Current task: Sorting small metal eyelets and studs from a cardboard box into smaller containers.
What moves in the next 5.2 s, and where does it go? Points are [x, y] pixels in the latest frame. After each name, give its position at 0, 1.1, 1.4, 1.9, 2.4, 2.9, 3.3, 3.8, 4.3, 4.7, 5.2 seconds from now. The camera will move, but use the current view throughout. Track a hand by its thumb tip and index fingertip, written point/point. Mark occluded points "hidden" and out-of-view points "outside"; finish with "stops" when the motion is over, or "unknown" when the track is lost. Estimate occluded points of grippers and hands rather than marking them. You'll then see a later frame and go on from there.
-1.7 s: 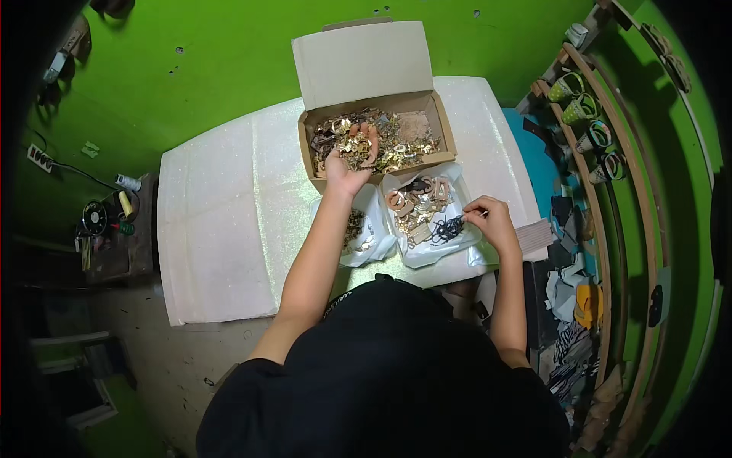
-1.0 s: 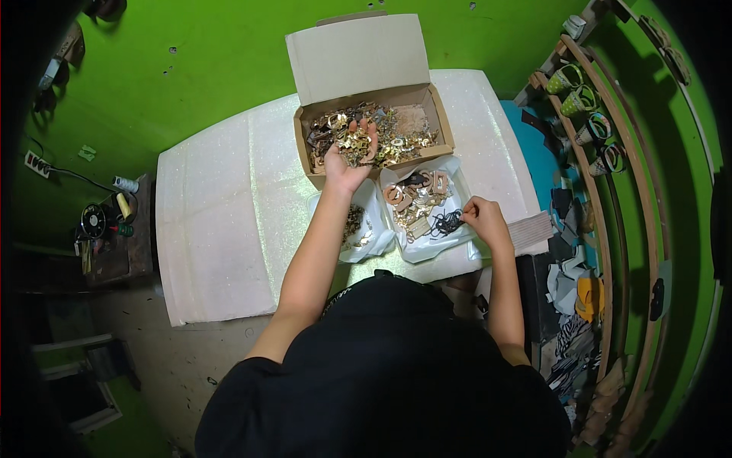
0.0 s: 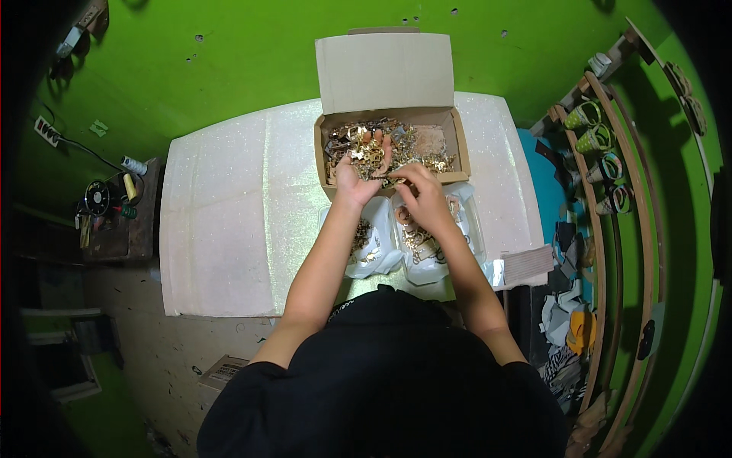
handful of gold metal fittings: [367, 157] [356, 156] [354, 159] [380, 162] [383, 169] [367, 161] [368, 159] [368, 161] [364, 160] [364, 162] hidden
small dark metal ring: [383, 176] [406, 147] [428, 175] [460, 238] hidden hidden hidden hidden hidden hidden hidden
small gold buckle: hidden hidden hidden hidden hidden hidden [380, 136] [396, 141] [400, 148] [405, 156] [404, 148]
left hand: [358, 146]/[367, 134] [346, 148]/[355, 132] [344, 150]/[353, 133] [372, 153]/[381, 140] [375, 157]/[386, 143] [360, 150]/[370, 137] [358, 149]/[372, 135] [358, 152]/[372, 139] [357, 151]/[366, 136] [356, 154]/[366, 137] unknown
right hand: [401, 185]/[398, 176] [402, 149]/[402, 147] [431, 179]/[428, 173] [462, 237]/[460, 232] [441, 198]/[440, 194] [385, 165]/[383, 155] [387, 138]/[385, 141] [403, 138]/[401, 142] [406, 148]/[401, 138] [411, 153]/[405, 144] [413, 144]/[404, 143]

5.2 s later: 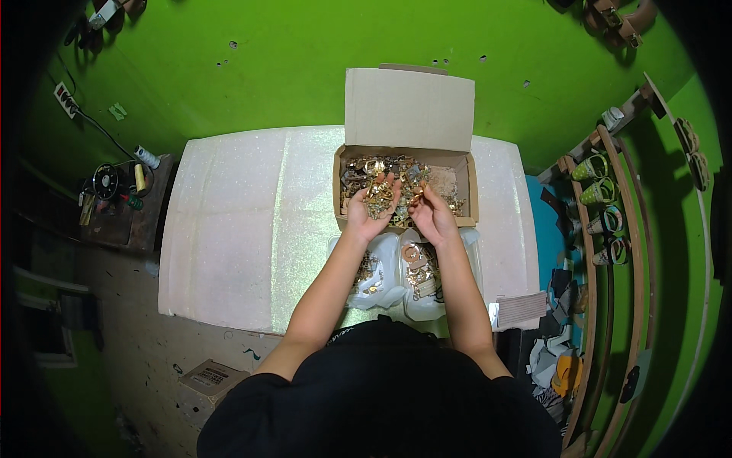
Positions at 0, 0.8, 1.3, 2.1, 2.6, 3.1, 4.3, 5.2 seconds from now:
small gold buckle: [420, 189] [422, 187] [416, 190] [414, 189] [416, 191] [422, 187] [440, 252] hidden
right hand: [429, 187]/[420, 184] [429, 183]/[425, 197] [413, 195]/[408, 181] [418, 191]/[411, 192] [418, 191]/[411, 194] [426, 186]/[415, 195] [440, 257]/[440, 250] [401, 200]/[406, 193]

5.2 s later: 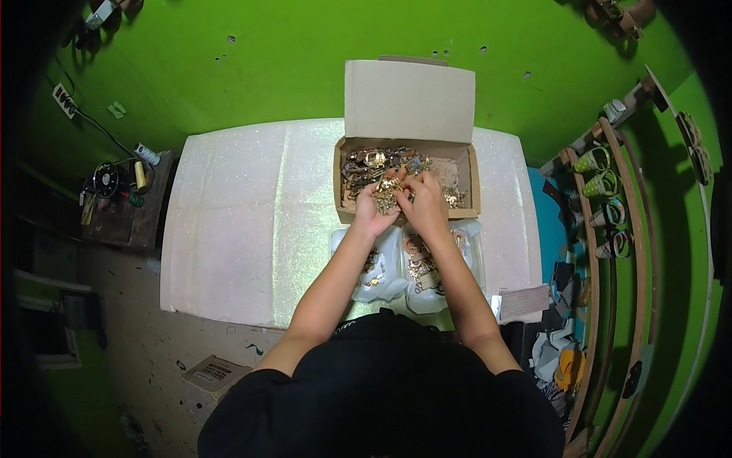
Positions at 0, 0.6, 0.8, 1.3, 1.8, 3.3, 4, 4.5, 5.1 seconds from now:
shiny gold clasp: hidden [395, 182] [395, 180] [396, 185] [404, 184] [414, 179] [411, 183] stops
right hand: [402, 191]/[407, 184] [401, 186]/[407, 185] [401, 186]/[406, 186] [401, 189]/[405, 185] [412, 185]/[413, 183] [425, 176]/[423, 171] [417, 183]/[420, 178] [413, 189]/[416, 184] [414, 182]/[412, 179]

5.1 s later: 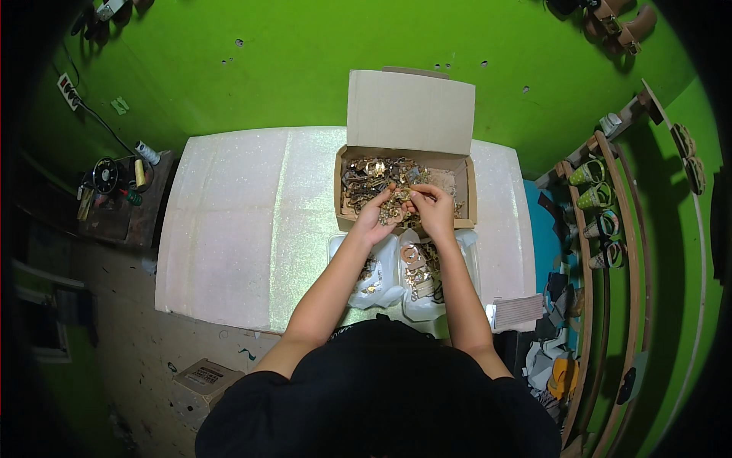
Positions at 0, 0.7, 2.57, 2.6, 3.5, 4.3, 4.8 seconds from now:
left hand: [387, 191]/[395, 185] [390, 191]/[395, 187] [398, 197]/[398, 193] [397, 196]/[398, 193] [396, 195]/[397, 192] [400, 202]/[402, 199] [386, 190]/[398, 195]

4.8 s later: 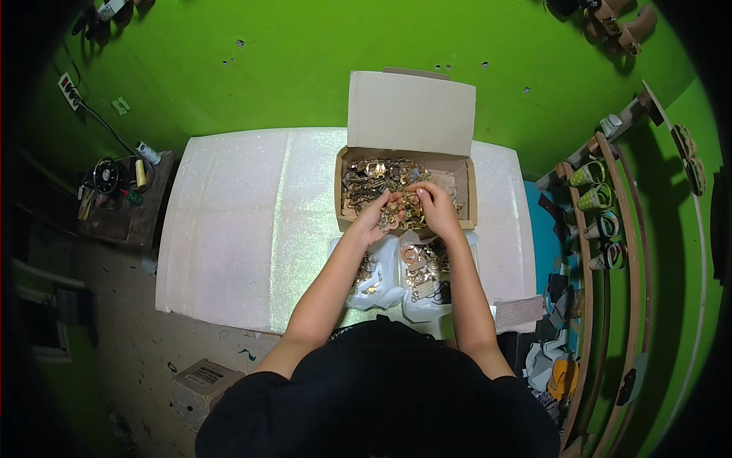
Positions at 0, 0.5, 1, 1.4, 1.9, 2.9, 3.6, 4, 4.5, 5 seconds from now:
left hand: [387, 191]/[398, 196] [384, 190]/[397, 195] [387, 192]/[399, 194] [395, 194]/[405, 199] [396, 195]/[399, 197] [402, 199]/[403, 197] [403, 199]/[405, 200] [402, 198]/[403, 200] [402, 198]/[404, 200] [397, 193]/[400, 194]
right hand: [421, 190]/[413, 190] [424, 195]/[420, 180] [423, 192]/[426, 185] [415, 192]/[421, 189] [415, 204]/[420, 197] [420, 200]/[423, 195] [420, 200]/[421, 196] [420, 202]/[418, 196] [417, 201]/[418, 197] [423, 188]/[420, 189]

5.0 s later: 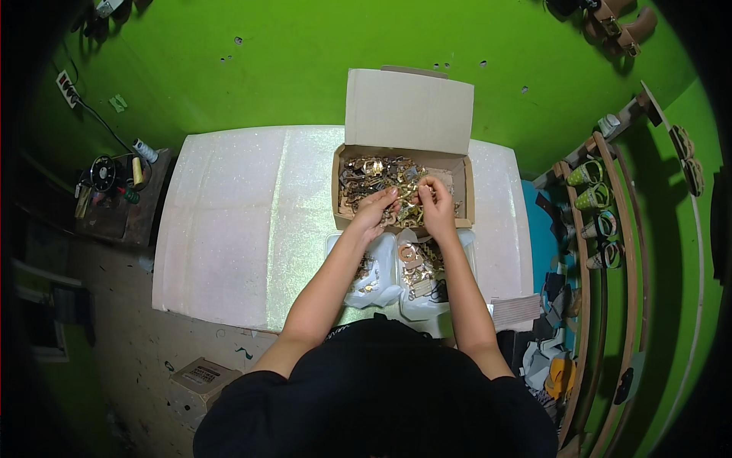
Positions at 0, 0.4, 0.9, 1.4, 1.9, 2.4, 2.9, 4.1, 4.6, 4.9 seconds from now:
shiny gold clasp: [416, 190] [432, 202] [440, 216] [442, 236] [434, 253] hidden hidden hidden hidden hidden
small gold metal fitting: hidden hidden hidden hidden hidden [409, 189] [423, 188] [449, 231] [446, 251] hidden
left hand: [396, 191]/[399, 193] [390, 189]/[393, 193] [389, 188]/[391, 192] [389, 189]/[392, 194] [393, 192]/[396, 197] [392, 191]/[398, 193] [378, 186]/[389, 188] [378, 188]/[389, 190] unknown
right hand: [422, 186]/[420, 188] [435, 189]/[432, 187] [444, 203]/[431, 199] [449, 226]/[436, 230] [438, 256]/[435, 241] [415, 192]/[417, 184] [429, 177]/[424, 179] [451, 234]/[447, 222] [448, 252]/[445, 251] [464, 248]/[464, 238]

